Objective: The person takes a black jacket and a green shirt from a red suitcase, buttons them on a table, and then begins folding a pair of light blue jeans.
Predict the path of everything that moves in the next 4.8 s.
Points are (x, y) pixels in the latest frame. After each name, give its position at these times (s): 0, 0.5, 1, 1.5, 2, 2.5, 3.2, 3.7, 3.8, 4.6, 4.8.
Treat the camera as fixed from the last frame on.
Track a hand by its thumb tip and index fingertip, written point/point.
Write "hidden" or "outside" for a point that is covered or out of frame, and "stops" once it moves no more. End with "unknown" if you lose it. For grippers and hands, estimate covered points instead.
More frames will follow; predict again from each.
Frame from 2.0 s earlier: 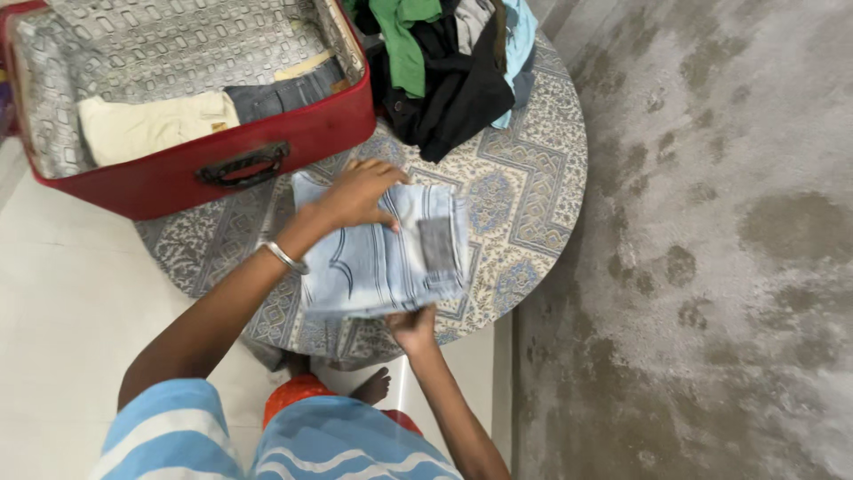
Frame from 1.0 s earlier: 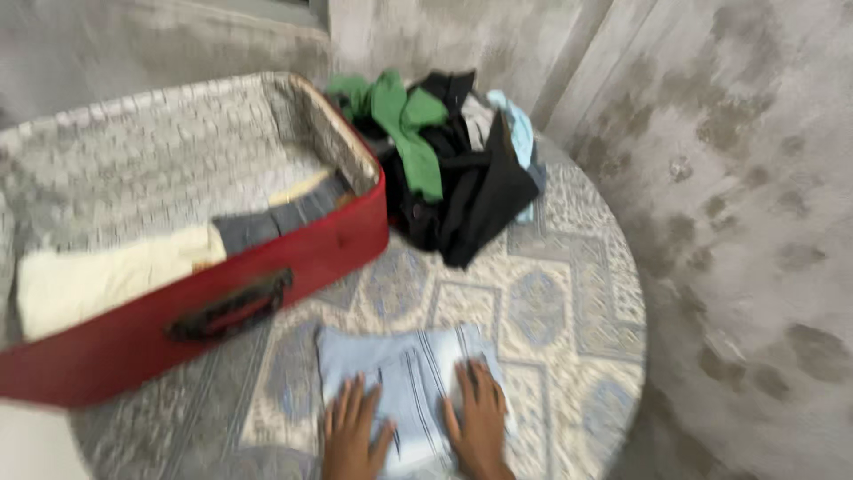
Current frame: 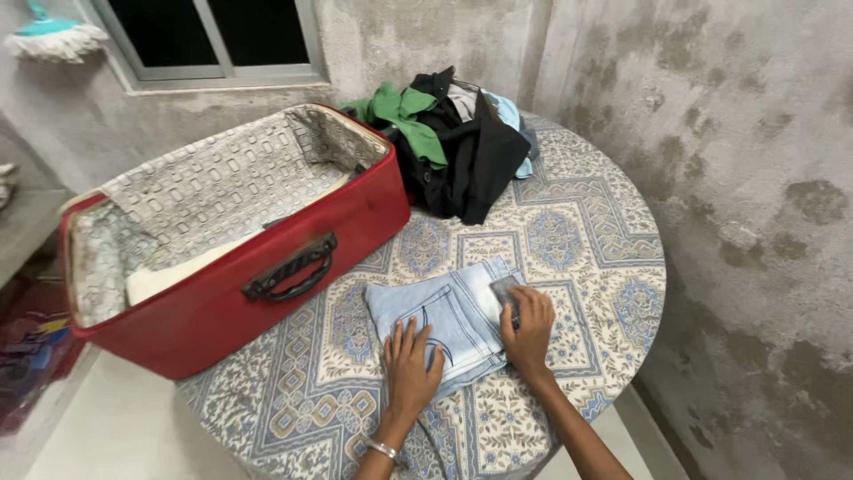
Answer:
light blue jeans: (446, 321) (448, 325) (451, 326) (447, 332) (451, 327) (455, 328) (405, 356) (390, 364) (389, 363) (391, 358) (388, 353)
left hand: (437, 349)/(426, 326) (435, 351)/(426, 331) (429, 359)/(422, 339) (451, 395)/(435, 361) (452, 395)/(433, 364) (459, 395)/(434, 369) (263, 412)/(258, 385) (237, 423)/(188, 418) (262, 410)/(245, 396) (412, 356)/(406, 343) (414, 361)/(409, 349)
right hand: (507, 306)/(513, 290) (509, 313)/(540, 289) (512, 305)/(557, 275) (499, 312)/(529, 291) (528, 296)/(548, 287) (513, 321)/(513, 324) (393, 369)/(388, 328) (431, 387)/(446, 340) (428, 386)/(445, 338) (434, 373)/(443, 337) (437, 368)/(438, 338)

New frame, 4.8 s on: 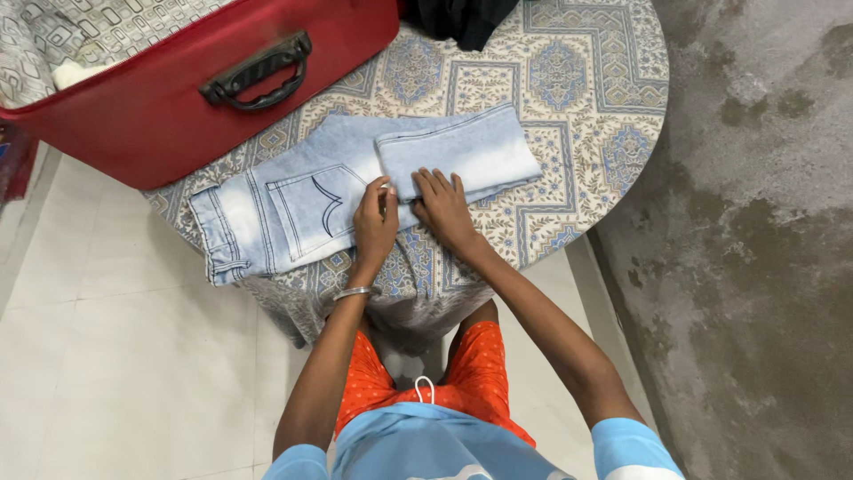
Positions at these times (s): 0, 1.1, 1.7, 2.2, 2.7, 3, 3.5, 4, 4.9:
light blue jeans: (365, 184) (428, 170) (418, 174) (421, 174) (425, 171) (436, 166) (439, 160) (428, 162) (435, 186)
left hand: (392, 191)/(387, 179) (406, 200)/(407, 195) (409, 207)/(409, 201) (407, 203)/(406, 199) (412, 205)/(409, 202) (419, 204)/(416, 196) (422, 220)/(416, 202) (419, 213)/(414, 199) (415, 255)/(411, 232)
right hand: (416, 204)/(418, 173) (616, 165)/(660, 157) (616, 157)/(625, 152) (606, 149)/(667, 134) (606, 154)/(624, 142) (603, 151)/(634, 140) (641, 140)/(642, 149) (614, 142)/(612, 154) (628, 146)/(634, 149)

